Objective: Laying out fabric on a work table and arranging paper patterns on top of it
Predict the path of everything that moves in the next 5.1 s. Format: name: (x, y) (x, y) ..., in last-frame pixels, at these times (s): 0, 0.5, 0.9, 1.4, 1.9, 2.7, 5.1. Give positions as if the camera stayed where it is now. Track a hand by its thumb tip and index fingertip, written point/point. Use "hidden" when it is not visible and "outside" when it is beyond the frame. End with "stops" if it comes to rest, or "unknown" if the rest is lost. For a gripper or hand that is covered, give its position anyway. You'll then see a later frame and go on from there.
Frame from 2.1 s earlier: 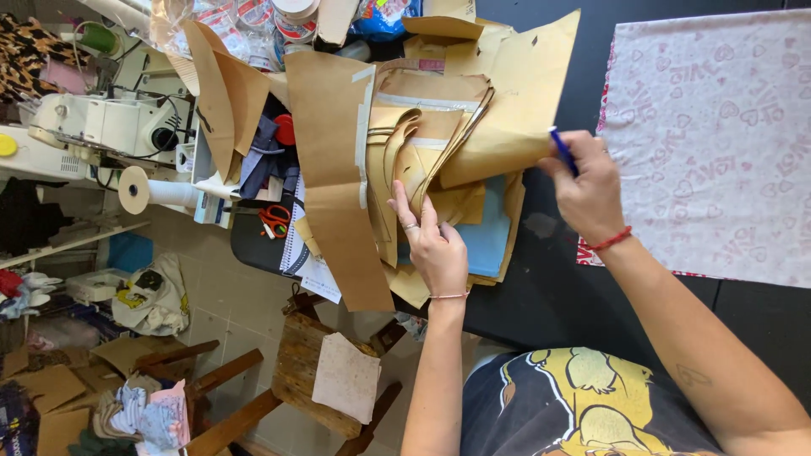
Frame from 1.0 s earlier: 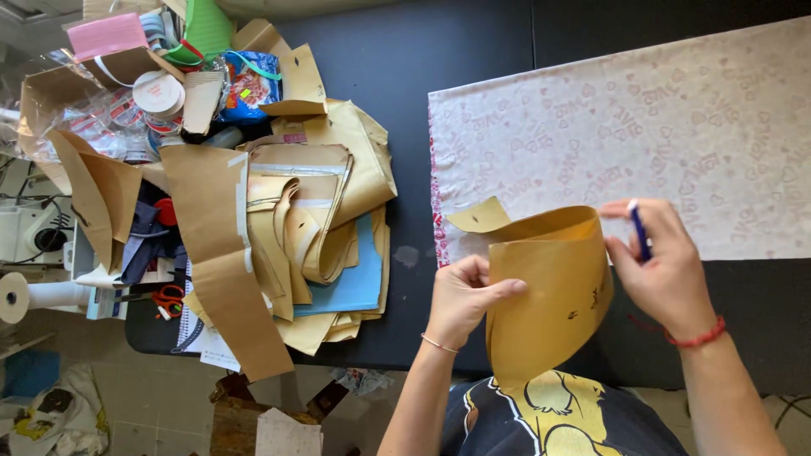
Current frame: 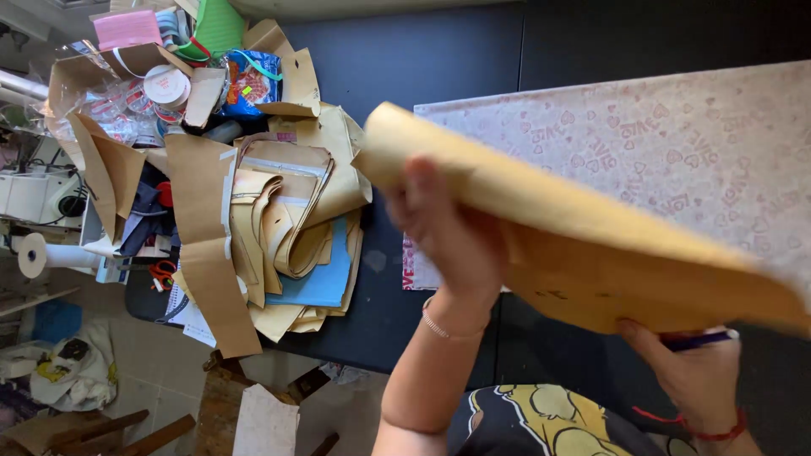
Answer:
blue pen: (699, 339) (745, 272) (726, 254) (713, 253) (711, 257) (703, 256) hidden
large tan paper sleeve pattern marked 14: (564, 241) (598, 191) (572, 190) (565, 185) (564, 188) (567, 187) (374, 259)
left hand: (419, 167)/(414, 165) (650, 138)/(644, 117) (430, 239)/(423, 225) (414, 227)/(414, 212) (517, 208)/(504, 175) (587, 189)/(593, 162) (236, 323)/(228, 326)
right hand: (623, 324)/(639, 309) (695, 262)/(707, 265) (678, 252)/(702, 248) (666, 252)/(690, 248) (666, 253)/(688, 249) (663, 257)/(681, 253) (366, 141)/(361, 115)

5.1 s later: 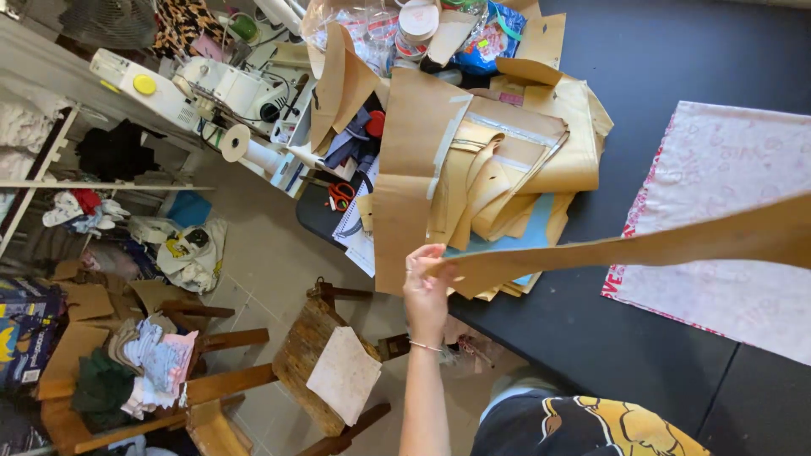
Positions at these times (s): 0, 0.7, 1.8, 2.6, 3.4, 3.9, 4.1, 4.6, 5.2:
blue pen: hidden (683, 281) (606, 217) (676, 250) (685, 337) (685, 287) (734, 283) (682, 261) (717, 268)
large tan paper sleeve pattern marked 14: (634, 250) (399, 174) (416, 171) stops
bunch of small tan paper patterns: hidden hidden hidden (608, 201) (619, 269) (645, 253) (646, 260) (633, 224) (644, 224)
tan paper sleeve pattern marked 8: hidden hidden hidden hidden (623, 375) (597, 378) (581, 358) (583, 352) (583, 335)
tan paper sleeve pattern marked 10: hidden hidden hidden hidden (645, 428) (603, 433) (587, 410) (589, 408) (588, 398)
left hand: (458, 263)/(452, 263) (365, 246)/(361, 240) (513, 227)/(497, 199) (497, 233)/(514, 238) (569, 282)/(556, 272) (568, 275)/(567, 246) (540, 259)/(539, 234) (548, 247)/(546, 240) (546, 235)/(544, 236)
right hand: (767, 108)/(762, 77) (664, 274)/(659, 263) (587, 215)/(583, 203) (646, 251)/(651, 241) (662, 336)/(638, 351) (648, 282)/(659, 265) (701, 275)/(710, 272) (708, 236)/(688, 246) (690, 248)/(702, 252)

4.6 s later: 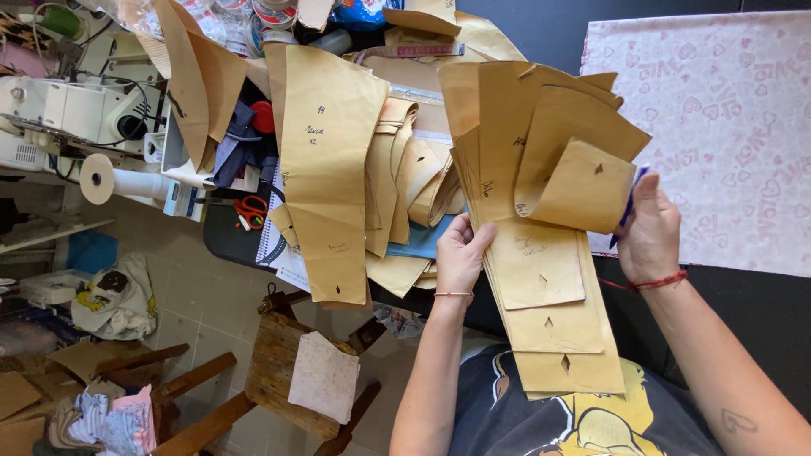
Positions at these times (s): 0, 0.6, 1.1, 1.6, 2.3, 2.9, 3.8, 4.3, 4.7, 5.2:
blue pen: (629, 206) (661, 204) (653, 181) (652, 197) (599, 133) (492, 90) (546, 108) (751, 251) outside outside
bunch of small tan paper patterns: (570, 171) (580, 166) (586, 176) (614, 185) (547, 117) (432, 56) (445, 53) stops
tan paper sleeve pattern marked 8: (553, 328) (550, 315) (561, 328) (538, 219) (388, 193) (340, 133) (544, 197) (737, 253) (752, 272) (746, 273)
tan paper sleeve pattern marked 10: (568, 372) (566, 368) (574, 373) (596, 370) (393, 117) (351, 172) (362, 132) stops
tan paper sleeve pattern, darker folded: hidden hidden (488, 90) (480, 102) (353, 64) (382, 240) (394, 222) stops
left hand: (493, 224)/(489, 215) (488, 214)/(487, 214) (505, 216)/(503, 209) (509, 221)/(505, 215) (329, 197)/(322, 182) (271, 119)/(271, 128) (487, 247)/(493, 255) (730, 277)/(735, 284) (755, 302)/(760, 310) (757, 309)/(754, 316)
right hand: (651, 176)/(631, 188) (632, 188)/(644, 189) (608, 184)/(609, 178) (615, 198)/(614, 190) (559, 128)/(565, 112) (463, 114)/(470, 72) (569, 99)/(551, 127) outside/(766, 215) outside outside

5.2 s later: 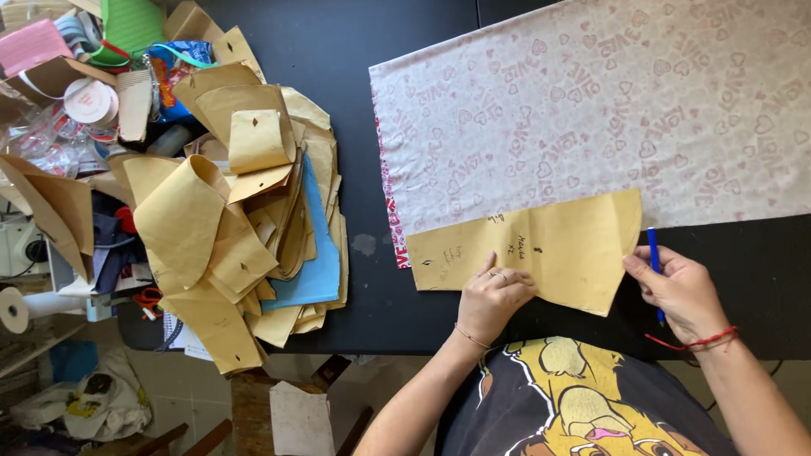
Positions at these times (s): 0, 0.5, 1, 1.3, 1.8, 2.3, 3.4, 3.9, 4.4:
blue pen: (655, 272) (656, 236) (706, 184) (647, 187) (627, 171) (624, 174) (667, 129) (576, 165) (465, 208)
tan paper sleeve pattern marked 8: (535, 250) (554, 258) (493, 81) (519, 149) (522, 138) (529, 134) (573, 128) (593, 155) (623, 197)
left hand: (535, 283)/(532, 290) (510, 262)/(494, 260) (523, 150)/(501, 165) (528, 205)/(525, 216) (500, 222)/(516, 206) (560, 182)/(540, 130) (444, 187)/(429, 172) (275, 234)/(236, 236) (112, 251)/(126, 234)
right hand: (626, 261)/(629, 257) (637, 244)/(629, 236) (723, 144)/(679, 160) (613, 175)/(629, 161) (598, 180)/(624, 152) (599, 183)/(619, 155) (631, 137)/(634, 131) unknown

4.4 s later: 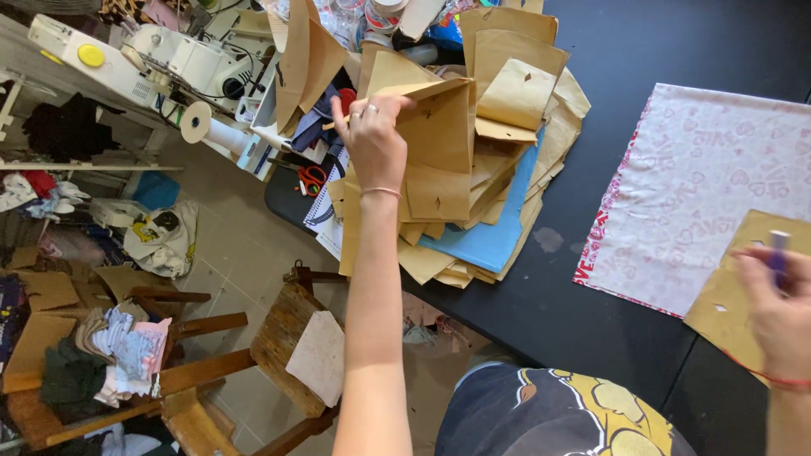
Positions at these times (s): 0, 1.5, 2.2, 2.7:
blue pen: (778, 260) (751, 296) outside outside
tan paper sleeve pattern marked 10: (428, 127) (668, 266) (705, 280) (794, 255)
left hand: (389, 114)/(413, 106) (657, 306)/(629, 290) (686, 264)/(675, 230) outside
right hand: (693, 246)/(697, 237) (751, 282)/(727, 267) outside/(809, 366) outside

